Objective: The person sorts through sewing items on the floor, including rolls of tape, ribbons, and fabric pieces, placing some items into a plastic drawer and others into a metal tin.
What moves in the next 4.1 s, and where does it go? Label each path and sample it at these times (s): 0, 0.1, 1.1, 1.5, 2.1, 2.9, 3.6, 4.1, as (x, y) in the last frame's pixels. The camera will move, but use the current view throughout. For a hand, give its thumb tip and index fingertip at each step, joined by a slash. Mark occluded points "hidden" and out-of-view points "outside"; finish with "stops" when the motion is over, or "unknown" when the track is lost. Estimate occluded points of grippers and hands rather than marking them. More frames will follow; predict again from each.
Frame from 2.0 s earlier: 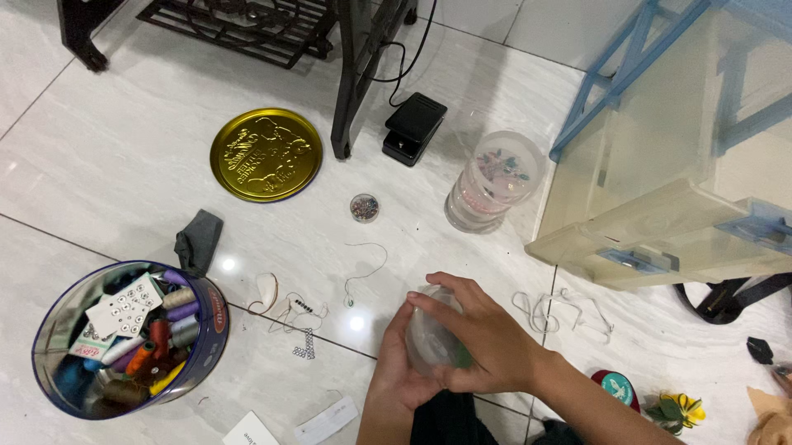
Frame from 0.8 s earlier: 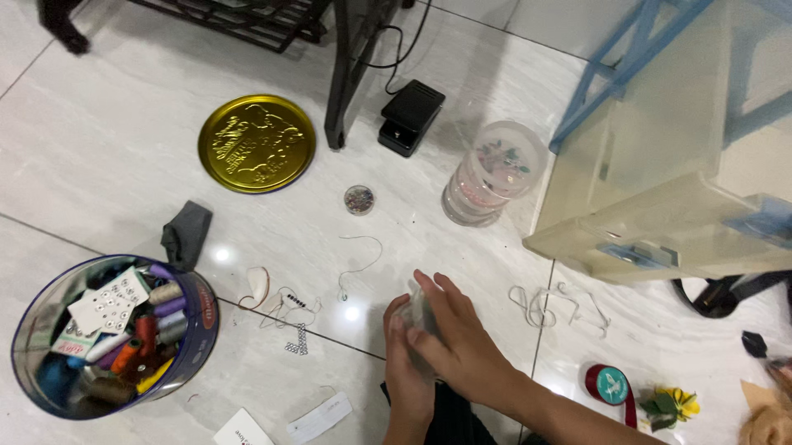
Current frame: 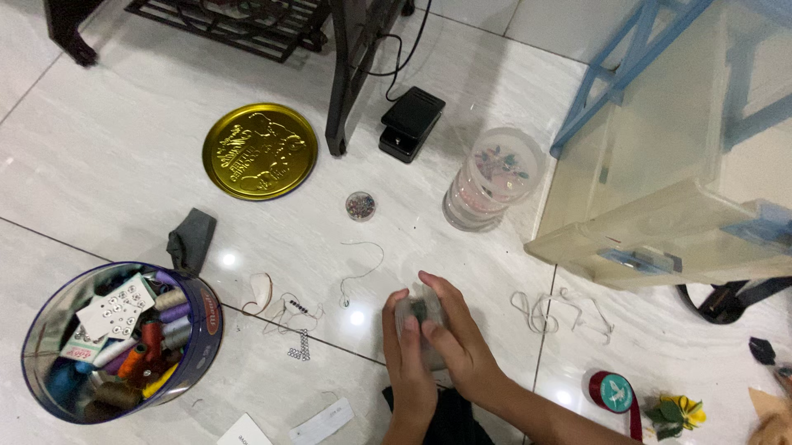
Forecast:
clear round plastic container: (423, 328) (420, 327) (411, 288) stops
translucent plastic drawer with blue handle: (730, 136) (730, 136) (730, 136) (775, 149) (768, 156) outside stops
red ribbon roll: (611, 392) (611, 392) (611, 392) (611, 392) (611, 392) (629, 383) (696, 363) (732, 427)
left hand: (405, 316)/(408, 295) (404, 320)/(407, 295) (614, 241)/(620, 214) (790, 232)/(742, 208) (772, 230)/(736, 156) (633, 369)/(615, 351) (727, 389)/(712, 373) outside/(747, 400)
right hand: (428, 324)/(424, 277) (429, 325)/(423, 278) (717, 298)/(691, 277) (747, 263)/(730, 254) (700, 255)/(677, 241) (639, 409)/(644, 369) (771, 411)/(738, 409) outside

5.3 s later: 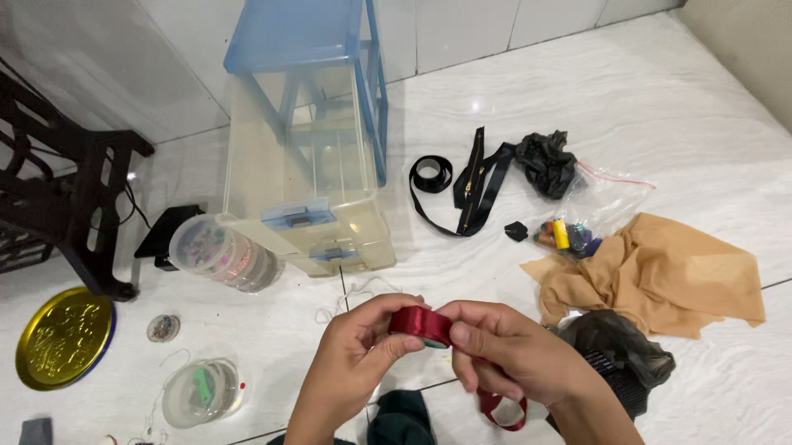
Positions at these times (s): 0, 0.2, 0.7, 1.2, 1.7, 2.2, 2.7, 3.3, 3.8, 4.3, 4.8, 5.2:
red ribbon roll: (421, 326) (429, 337) (432, 359) (438, 347) (424, 361) (430, 343) (438, 381) (440, 380) (440, 380) (439, 389) (439, 388) (447, 388)
left hand: (422, 341)/(426, 309) (424, 353)/(426, 321) (432, 380)/(430, 323) (428, 356)/(425, 314) (419, 357)/(426, 333) (419, 351)/(425, 316) (440, 401)/(451, 359) (440, 401)/(448, 366) (425, 378)/(435, 341) (434, 411)/(447, 368) (431, 400)/(435, 365) (436, 397)/(447, 372)
right hand: (457, 324)/(430, 333) (460, 334)/(438, 346) (455, 350)/(453, 368) (461, 344)/(463, 367) (454, 353)/(459, 381) (463, 350)/(457, 373) (457, 385)/(450, 395) (469, 383)/(461, 399) (467, 384)/(469, 405) (460, 398)/(461, 416) (471, 398)/(466, 411) (469, 390)/(465, 407)

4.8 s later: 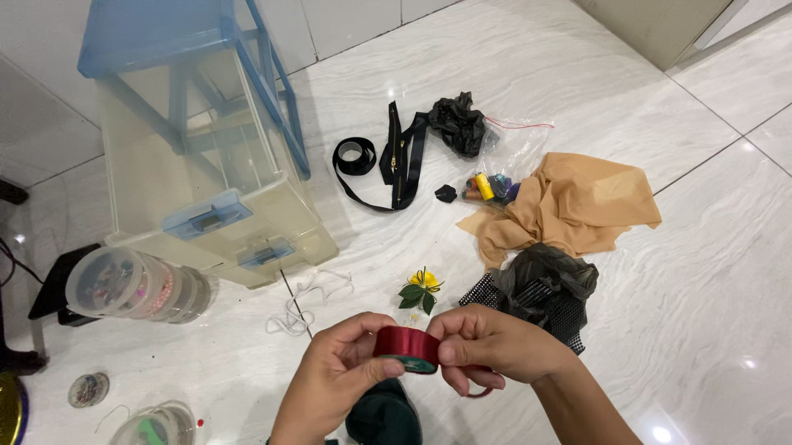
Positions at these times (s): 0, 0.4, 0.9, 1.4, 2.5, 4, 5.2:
red ribbon roll: (406, 349) (414, 347) (412, 326) (409, 328) (384, 306) (216, 236) (227, 208)
black ribbon roll: (354, 156) (354, 156) (354, 156) (354, 156) (354, 156) (354, 156) (367, 170)
left hand: (401, 363)/(399, 330) (406, 359)/(412, 334) (401, 323)/(404, 296) (411, 349)/(406, 317) (383, 326)/(381, 291) (145, 204)/(154, 202) (365, 281)/(365, 278)
right hand: (437, 348)/(436, 363) (434, 342)/(435, 360) (437, 329)/(437, 349) (434, 326)/(430, 340) (410, 297)/(401, 317) (229, 240)/(232, 233) (375, 191)/(373, 191)

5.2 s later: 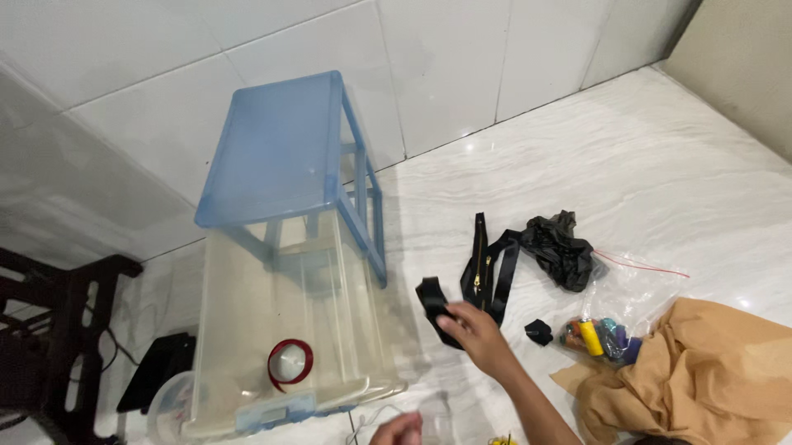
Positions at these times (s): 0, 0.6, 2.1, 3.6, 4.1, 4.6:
black ribbon roll: (436, 303) outside outside outside outside outside
left hand: (417, 411)/(417, 402) outside/(461, 438) outside outside outside outside
right hand: (442, 323)/(440, 318) outside outside outside outside outside

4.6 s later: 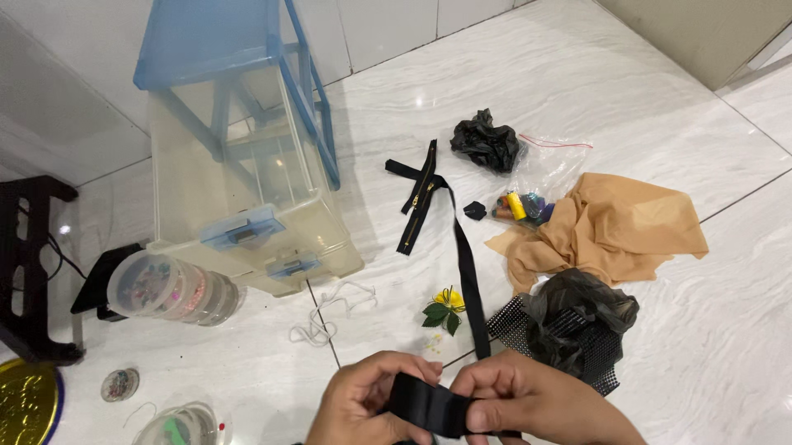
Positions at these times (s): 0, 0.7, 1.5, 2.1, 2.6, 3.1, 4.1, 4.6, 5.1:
black ribbon roll: (428, 405) (429, 396) (411, 328) (406, 282) (389, 285) (397, 297) (425, 369) (406, 317) (320, 228)
left hand: (432, 435)/(426, 377) (423, 406)/(413, 368) (406, 341)/(394, 298) (401, 301)/(392, 264) (380, 290)/(384, 266) (393, 310)/(380, 273) (406, 393)/(411, 335) (397, 328)/(388, 280) (312, 236)/(315, 203)
right hand: (463, 415)/(458, 428) (468, 397)/(457, 406) (452, 334)/(444, 346) (430, 274)/(421, 288) (436, 289)/(420, 304) (442, 312)/(412, 296) (465, 373)/(466, 381) (444, 334)/(427, 337) (357, 227)/(350, 242)

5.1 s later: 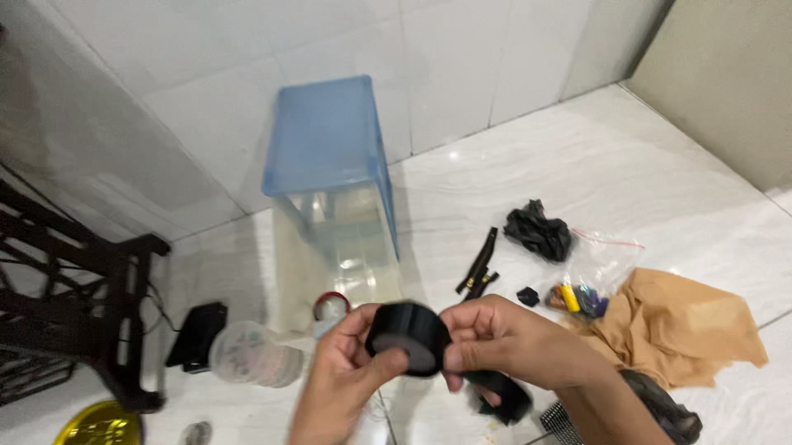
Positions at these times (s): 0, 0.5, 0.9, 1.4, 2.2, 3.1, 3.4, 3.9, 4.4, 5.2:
black ribbon roll: (407, 339) (334, 307) (331, 320) (317, 262) (325, 264) (320, 269) stops
white string: (388, 387) (388, 387) (388, 387) (388, 387) (388, 387) (388, 387) (388, 387) (387, 383) (412, 419) (306, 233)
left hand: (406, 352)/(402, 315) (334, 328)/(336, 303) (333, 351)/(331, 311) (324, 288)/(319, 263) (288, 339)/(291, 331) outside outside outside outside (292, 272)/(321, 292)
right hand: (449, 356)/(439, 362) (381, 319)/(366, 328) (355, 322)/(362, 335) (340, 255)/(339, 275) (333, 283)/(338, 283) outside outside (378, 410)/(386, 408) (407, 406)/(404, 402) (313, 250)/(307, 242)

